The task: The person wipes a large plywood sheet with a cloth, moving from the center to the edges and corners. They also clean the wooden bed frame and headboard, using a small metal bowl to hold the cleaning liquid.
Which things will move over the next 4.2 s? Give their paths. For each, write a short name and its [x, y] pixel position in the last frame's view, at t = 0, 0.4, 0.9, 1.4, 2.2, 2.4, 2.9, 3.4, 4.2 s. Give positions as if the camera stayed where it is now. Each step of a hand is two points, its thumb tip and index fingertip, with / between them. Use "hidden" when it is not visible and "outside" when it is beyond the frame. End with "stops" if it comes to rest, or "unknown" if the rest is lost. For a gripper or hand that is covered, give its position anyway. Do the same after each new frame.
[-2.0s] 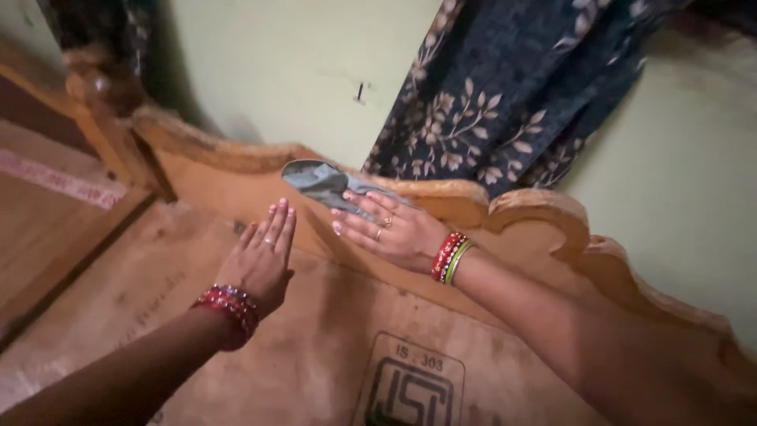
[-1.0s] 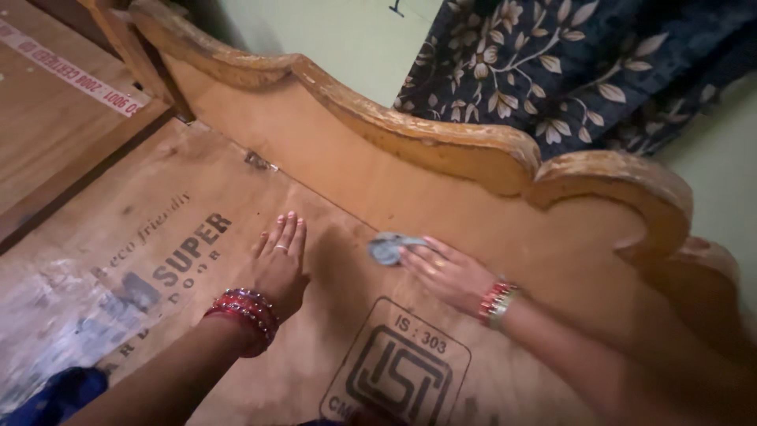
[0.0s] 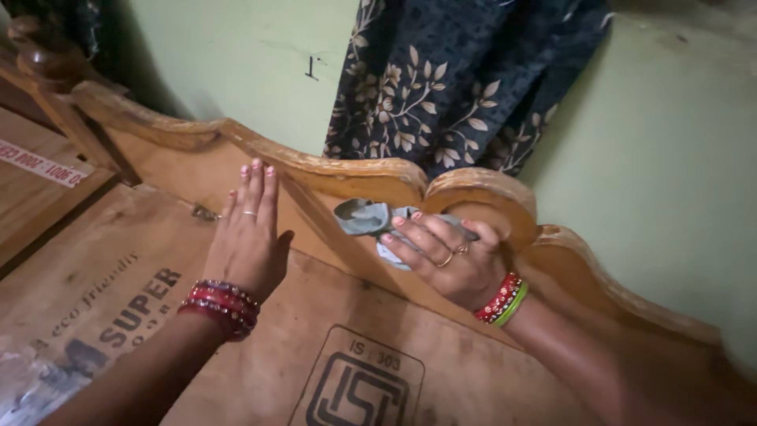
grey-blue cleaning cloth: [381, 225] [352, 140] [503, 175] [469, 184] [389, 260] [431, 305] [335, 257] [459, 332] [592, 305]
left hand: [288, 235]/[268, 168] [299, 221]/[290, 155] [366, 223]/[370, 156] [383, 226]/[374, 160] [326, 303]/[318, 249] [327, 306]/[322, 253] [312, 318]/[303, 269] [365, 313]/[371, 264] [499, 251]/[539, 205]
right hand: [409, 249]/[391, 236] [380, 181]/[355, 135] [538, 238]/[515, 177] [490, 229]/[480, 193] [409, 287]/[386, 265] [452, 322]/[423, 308] [356, 279]/[334, 259] [483, 348]/[463, 334] [612, 329]/[602, 313]

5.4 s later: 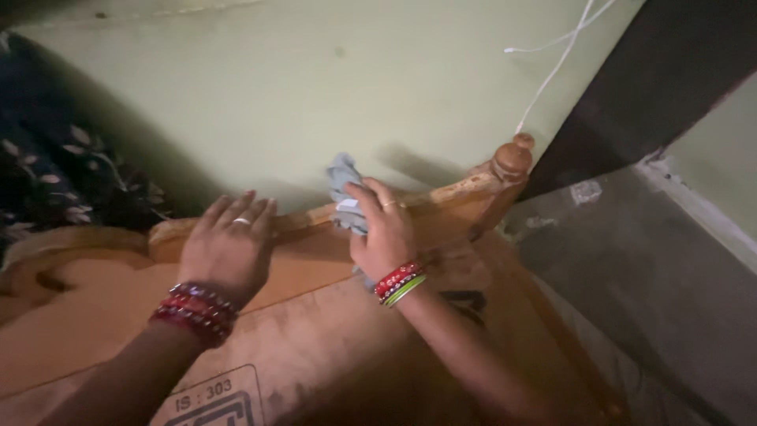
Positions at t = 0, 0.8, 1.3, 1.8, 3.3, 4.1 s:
grey-blue cleaning cloth: [347, 199] [401, 197] [498, 158] [506, 180] [334, 282] [200, 345]
left hand: [270, 232]/[268, 201] [386, 212]/[400, 178] [427, 217]/[436, 180] [415, 215]/[444, 185] [247, 349]/[267, 307] outside/[122, 395]
right hand: [362, 227]/[350, 187] [418, 227]/[409, 187] [512, 185]/[504, 150] [486, 189]/[518, 181] [369, 292]/[349, 263] [241, 346]/[214, 346]

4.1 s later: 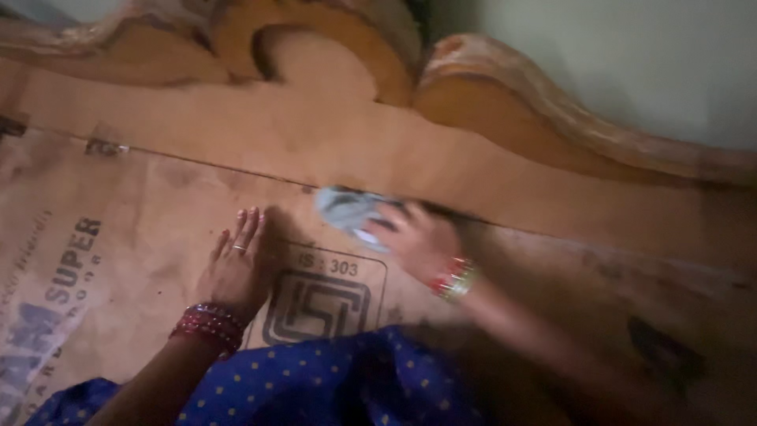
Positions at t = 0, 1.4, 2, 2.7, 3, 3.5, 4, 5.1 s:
grey-blue cleaning cloth: [352, 213] [208, 189] [53, 378] outside outside outside outside outside
left hand: [269, 264]/[261, 214] [120, 355]/[86, 320] outside/[46, 420] outside outside outside outside outside
right hand: [390, 240]/[366, 224] [239, 223]/[203, 202] [114, 395]/[75, 393] [30, 362]/outside outside outside outside outside

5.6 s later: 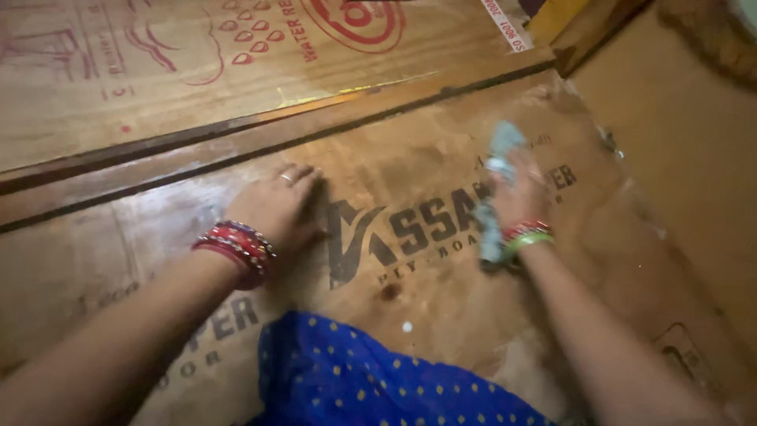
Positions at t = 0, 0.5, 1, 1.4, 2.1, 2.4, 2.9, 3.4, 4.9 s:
grey-blue cleaning cloth: [500, 168] [513, 222] [339, 244] [562, 337] [607, 322] [656, 334] [706, 384] [615, 225] outside
left hand: [321, 229]/[316, 171] [334, 227]/[323, 166] [320, 214]/[327, 192] [446, 297]/[458, 254] [523, 349]/[544, 260] [520, 351]/[540, 264] [516, 347]/[533, 266] [515, 348]/[537, 264] outside/[655, 405]
right hand: [496, 173]/[508, 152] [495, 236]/[524, 215] [321, 319]/[321, 285] [546, 381]/[567, 349] [575, 346]/[602, 322] [639, 359]/[665, 336] [688, 378]/[709, 377] [589, 245]/[608, 221] outside

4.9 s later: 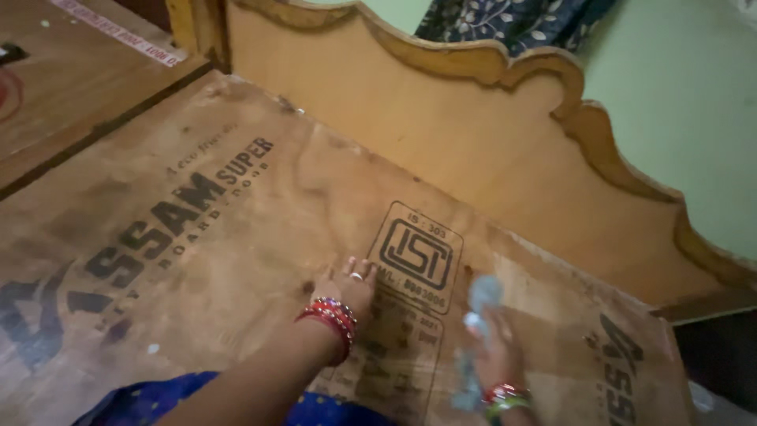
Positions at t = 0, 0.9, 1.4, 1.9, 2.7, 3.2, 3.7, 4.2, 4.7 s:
grey-blue cleaning cloth: [480, 310] [466, 255] [619, 312] [476, 232] [552, 262] [604, 292] [627, 293] [591, 276] [596, 280]
left hand: [364, 308]/[372, 266] [414, 337]/[412, 265] [475, 311]/[462, 258] [480, 311]/[474, 255] [496, 324]/[474, 261] [516, 320]/[516, 279] [572, 339]/[567, 284] [543, 302]/[553, 268] [552, 306]/[556, 274]
right hand: [474, 329]/[486, 306] [473, 281]/[468, 255] [602, 318]/[621, 306] [473, 260]/[473, 235] [542, 273]/[552, 257] [605, 302]/[607, 283] [601, 303]/[618, 286] [598, 309]/[595, 272] [607, 295]/[596, 274]

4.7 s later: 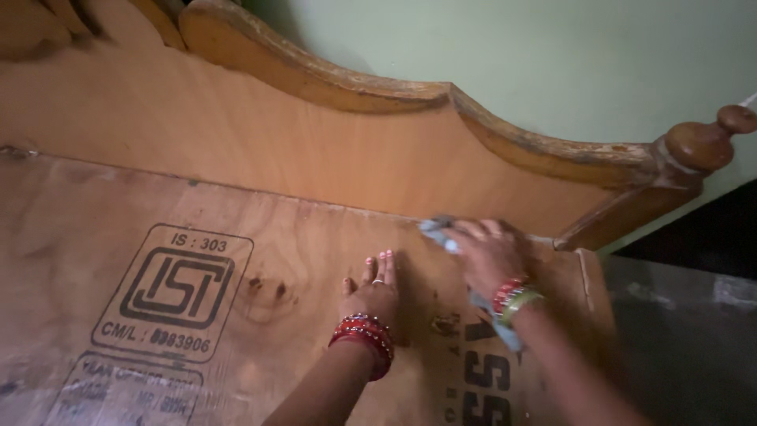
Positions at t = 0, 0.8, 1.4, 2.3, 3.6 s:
grey-blue cleaning cloth: [447, 239] [484, 277] [567, 272] [568, 276] [226, 338]
left hand: [385, 296]/[387, 250] [407, 329]/[388, 260] [479, 382]/[480, 301] [481, 385]/[484, 300] outside
right hand: [466, 255]/[445, 231] [515, 326]/[487, 284] [584, 321]/[561, 277] [594, 316]/[567, 279] [241, 361]/[243, 346]

